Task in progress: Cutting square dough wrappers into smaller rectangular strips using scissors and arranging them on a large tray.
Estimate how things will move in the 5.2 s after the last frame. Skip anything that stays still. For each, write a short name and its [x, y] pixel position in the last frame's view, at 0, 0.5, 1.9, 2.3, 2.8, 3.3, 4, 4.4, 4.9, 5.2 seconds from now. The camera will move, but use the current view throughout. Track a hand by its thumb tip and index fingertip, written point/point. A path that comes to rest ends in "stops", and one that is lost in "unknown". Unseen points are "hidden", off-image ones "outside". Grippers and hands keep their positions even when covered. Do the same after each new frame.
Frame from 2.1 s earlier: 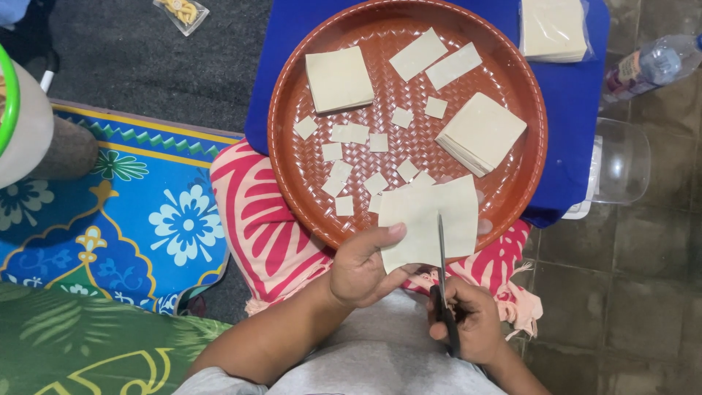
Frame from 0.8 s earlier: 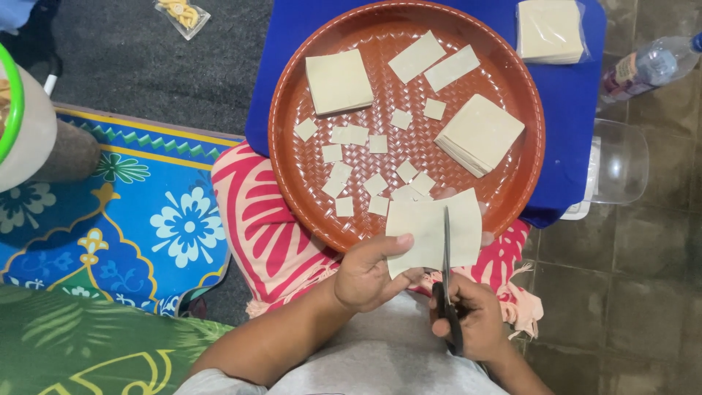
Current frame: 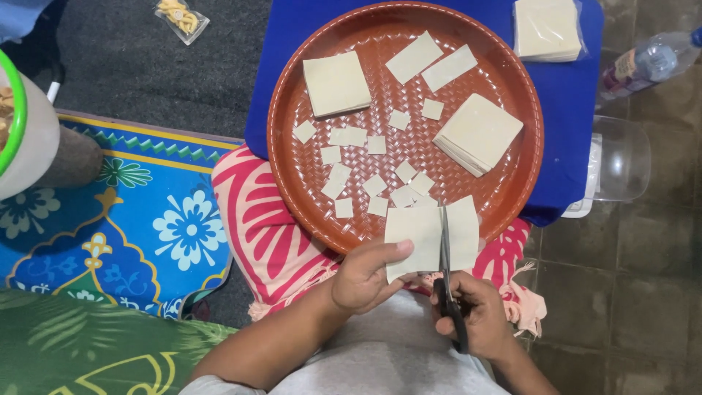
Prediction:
black-handled scissors: [448, 285] [443, 282] [424, 296] [421, 293] [427, 296] [424, 294] [427, 290] stops
pale dough wrapper piece: [430, 238] [428, 235] [370, 173] [376, 175] [380, 176] [397, 189] [406, 195] stops
left hand: [408, 275]/[414, 248] [397, 239]/[434, 238] [336, 153]/[375, 117] [338, 153]/[378, 112] [344, 154]/[380, 112] [367, 168]/[403, 126] [381, 178]/[418, 132] [359, 172]/[411, 130] [366, 174]/[412, 129] [367, 176]/[412, 130]
right hand: [435, 331]/[438, 304] [428, 324]/[437, 304] [413, 333]/[436, 319] [407, 335]/[430, 318] [415, 343]/[437, 323] [416, 339]/[428, 317] [412, 333]/[424, 311] stops

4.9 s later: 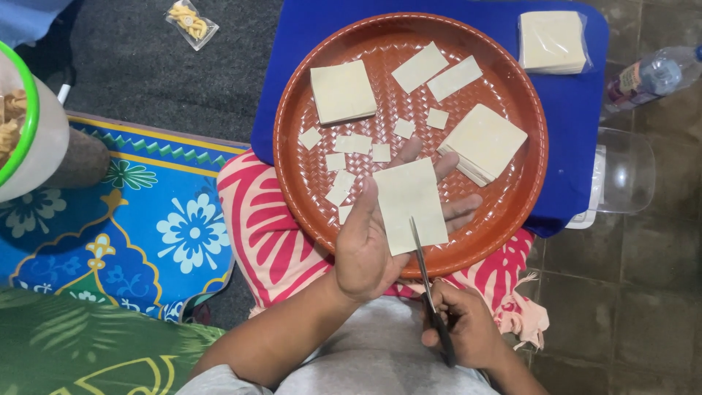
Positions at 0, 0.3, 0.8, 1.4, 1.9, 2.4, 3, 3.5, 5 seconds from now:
black-handled scissors: [429, 296] [429, 296] [434, 295] [430, 293] [434, 296] [434, 294] [438, 295] [438, 294] [492, 304]
pale dough wrapper piece: [410, 206] [412, 206] [420, 214] [418, 214] [426, 228] [428, 232] [435, 240] [434, 241] [363, 198]
left hand: [372, 181]/[417, 139] [373, 184]/[418, 139] [391, 194]/[433, 152] [402, 204]/[435, 153] [412, 215]/[447, 168] [414, 220]/[450, 174] [422, 227]/[460, 184] [421, 228]/[462, 187] [361, 168]/[397, 161]
right hand: [412, 341]/[432, 323] [412, 342]/[431, 323] [416, 340]/[434, 320] [413, 337]/[438, 322] [416, 339]/[433, 321] [414, 339]/[433, 322] [425, 344]/[430, 318] [424, 343]/[432, 319] [463, 322]/[467, 297]

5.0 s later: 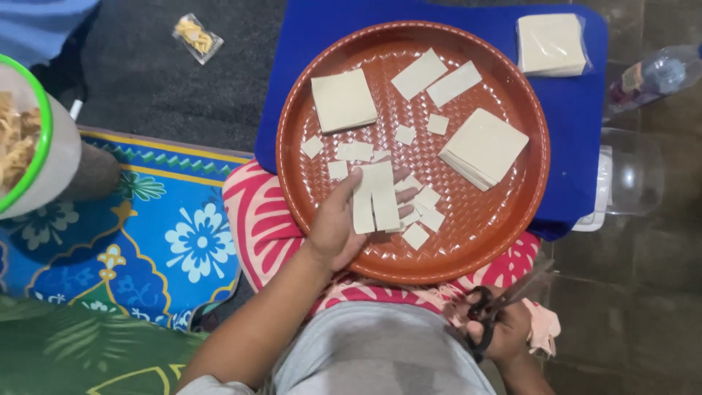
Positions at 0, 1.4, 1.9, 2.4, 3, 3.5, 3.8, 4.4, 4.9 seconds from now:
black-handled scissors: [496, 305] [480, 283] [484, 284] [478, 281] stops
pale dough wrapper piece: [363, 202] [373, 247] stops
narrow pale dough strip: [384, 196] [405, 217] [458, 214] stops
pale dough strip: hidden hidden hidden [393, 198] [390, 202] [393, 197] [414, 204] [427, 174] [422, 175]
left hand: [357, 173]/[394, 165] [422, 204]/[427, 192] [442, 198]/[445, 173] [387, 208]/[392, 184] [384, 207]/[397, 180] [391, 205]/[399, 178] [411, 213]/[417, 193] [418, 173]/[420, 143] [360, 232]/[365, 225]
right hand: [467, 324]/[471, 299] [458, 290]/[468, 289] [459, 293]/[469, 286] [455, 291]/[462, 286] [452, 291]/[463, 289] [450, 291]/[460, 288] stops

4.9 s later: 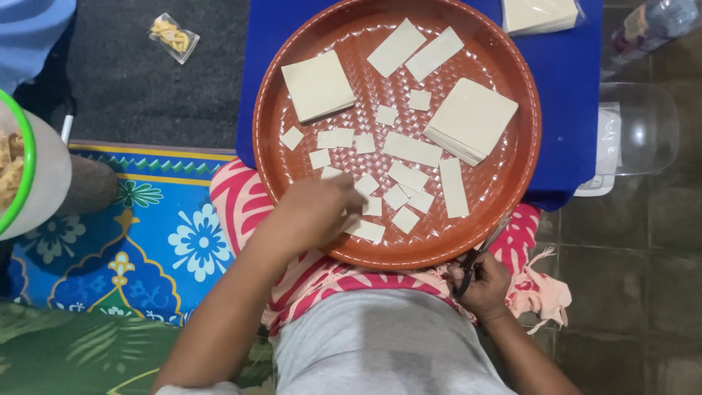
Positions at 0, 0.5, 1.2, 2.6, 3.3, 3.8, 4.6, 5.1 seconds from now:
pale dough wrapper piece: [365, 230] [364, 227] [394, 240] stops
left hand: [350, 216]/[356, 207] [345, 231]/[347, 221] [388, 212]/[393, 202] [407, 210]/[408, 178] [409, 229]/[416, 183] [357, 180]/[338, 135] [378, 189]/[363, 139] [329, 212]/[340, 144]

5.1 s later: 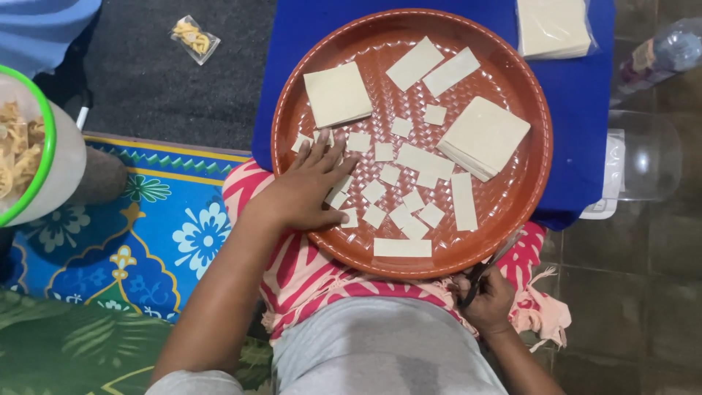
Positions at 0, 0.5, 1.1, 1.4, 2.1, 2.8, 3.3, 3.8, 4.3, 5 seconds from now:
left hand: [341, 220]/[355, 154] [353, 255]/[335, 206] [361, 259]/[337, 213] [380, 248]/[365, 204] [426, 222]/[429, 178] [399, 241]/[401, 218] [381, 223]/[378, 193] [365, 213]/[364, 176] [386, 208]/[382, 172] [413, 226]/[424, 198]

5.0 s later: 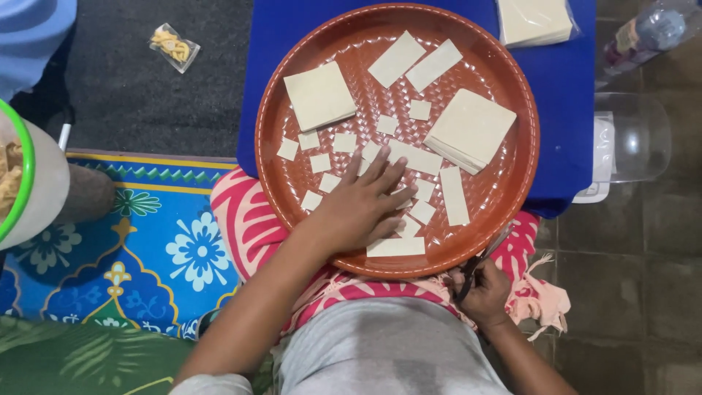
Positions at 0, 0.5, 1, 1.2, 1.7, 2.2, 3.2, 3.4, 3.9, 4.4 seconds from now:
pale dough wrapper piece: [396, 247] [396, 247] [396, 247] [393, 245] [381, 247] stops
left hand: [401, 221]/[411, 192] [403, 209]/[409, 182] [390, 252]/[406, 177] [386, 248]/[402, 168] [384, 203]/[371, 139] [380, 200]/[366, 147] [388, 203]/[381, 157] [400, 206]/[401, 164] [406, 227]/[415, 188] [406, 231]/[407, 192]

